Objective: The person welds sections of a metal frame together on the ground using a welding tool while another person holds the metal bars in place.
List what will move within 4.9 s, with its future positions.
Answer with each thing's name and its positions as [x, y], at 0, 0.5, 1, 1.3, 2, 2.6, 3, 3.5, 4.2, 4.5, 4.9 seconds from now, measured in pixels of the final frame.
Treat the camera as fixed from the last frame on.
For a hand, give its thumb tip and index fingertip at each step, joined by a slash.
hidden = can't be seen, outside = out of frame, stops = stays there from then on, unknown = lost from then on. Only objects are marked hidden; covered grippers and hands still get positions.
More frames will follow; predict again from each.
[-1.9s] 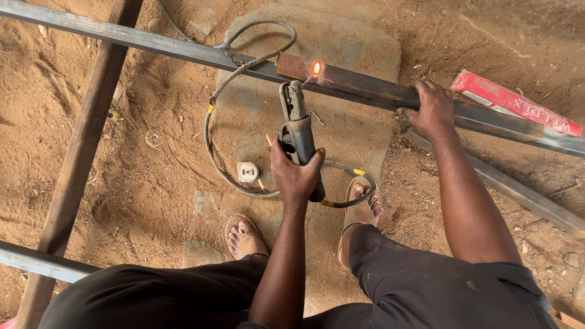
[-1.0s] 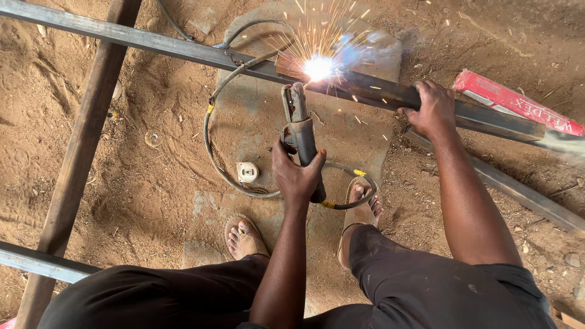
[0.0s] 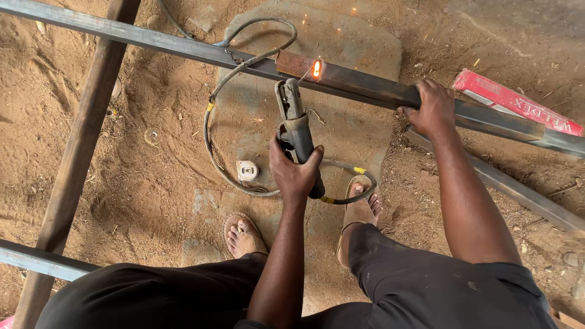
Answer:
black welding electrode holder: [299, 136] [301, 136] [302, 136] [300, 136] [302, 139] [300, 139] [302, 139] [302, 140] [284, 141] [307, 138] [287, 139]
left hand: [320, 149]/[281, 132] [321, 148]/[284, 131] [322, 149]/[286, 131] [320, 149]/[283, 131] [321, 152]/[280, 135] [320, 151]/[284, 135] [322, 153]/[279, 136] [322, 154]/[280, 138] [297, 145]/[288, 140] [306, 159]/[281, 128] [300, 147]/[286, 136]

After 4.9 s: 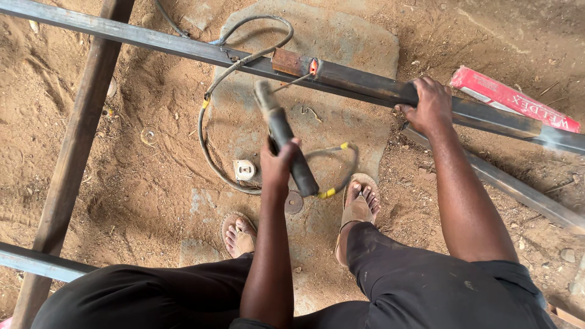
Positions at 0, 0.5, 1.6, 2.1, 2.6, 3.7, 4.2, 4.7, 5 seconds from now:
black welding electrode holder: [284, 137] [293, 140] [302, 135] [304, 136] [303, 137] [301, 138] [323, 135] [309, 134] [309, 135]
left hand: [297, 144]/[283, 134] [309, 154]/[274, 130] [317, 149]/[284, 126] [319, 150]/[285, 126] [320, 151]/[287, 130] [315, 152]/[290, 136] [317, 156]/[297, 124] [320, 152]/[287, 126] [322, 149]/[286, 125]

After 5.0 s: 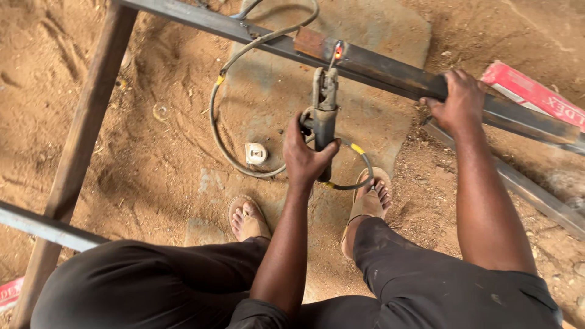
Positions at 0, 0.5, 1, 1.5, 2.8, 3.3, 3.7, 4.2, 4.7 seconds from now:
black welding electrode holder: [324, 125] [322, 123] [321, 122] [308, 121] [314, 122] [304, 123] [329, 117] [299, 117] [326, 124]
left hand: [337, 141]/[301, 114] [336, 140]/[303, 114] [335, 139]/[302, 113] [323, 129]/[306, 118] [329, 137]/[301, 116] [311, 128]/[305, 121] [331, 145]/[303, 112] [307, 122]/[300, 115] [324, 129]/[319, 126]

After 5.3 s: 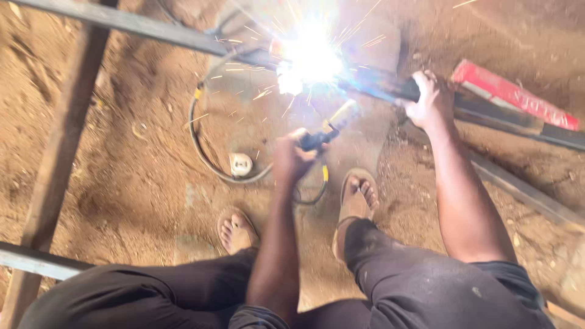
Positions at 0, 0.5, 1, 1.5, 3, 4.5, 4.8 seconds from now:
black welding electrode holder: [320, 135] [296, 136] [320, 135] stops
left hand: [324, 147]/[312, 139] [287, 143]/[281, 138] [310, 137]/[301, 135] [311, 134]/[300, 131] [310, 137]/[299, 135] [311, 136]/[300, 134] [310, 136]/[304, 137]

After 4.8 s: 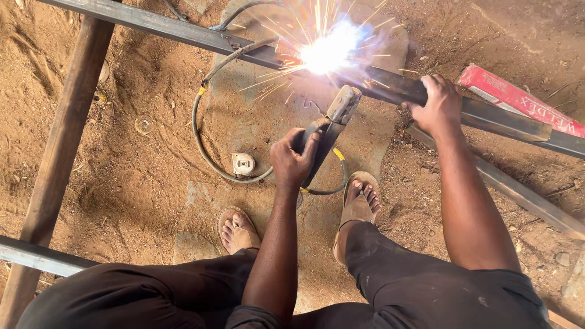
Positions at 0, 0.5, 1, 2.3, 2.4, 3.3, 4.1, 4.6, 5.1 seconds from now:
black welding electrode holder: [327, 133] [327, 131] [327, 133] [311, 128] [310, 128] [278, 135] [328, 131] stops
left hand: [316, 134]/[309, 135] [315, 132]/[303, 129] [314, 133]/[307, 131] [288, 129]/[298, 138] [289, 126]/[295, 136] [254, 136]/[271, 138] [309, 130]/[307, 139] [311, 127]/[307, 132] [313, 129]/[306, 129]

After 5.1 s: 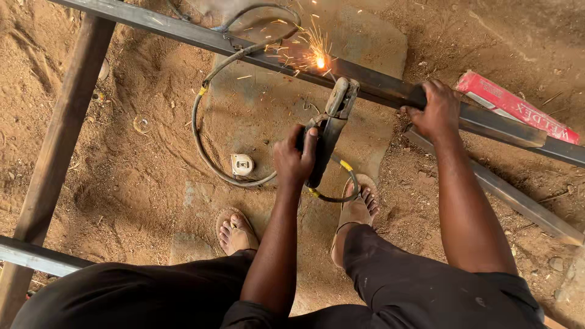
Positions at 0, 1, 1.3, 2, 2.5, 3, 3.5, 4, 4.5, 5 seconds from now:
black welding electrode holder: [331, 131] [263, 138] [259, 143] [302, 148] [335, 135] [335, 125] stops
left hand: [313, 130]/[306, 130] [243, 148]/[254, 152] [235, 152]/[247, 161] [283, 151]/[286, 158] [320, 135]/[312, 144] [318, 124]/[316, 138] [319, 120]/[318, 128] [318, 121]/[316, 130] [318, 122]/[315, 128] [317, 123]/[315, 134]

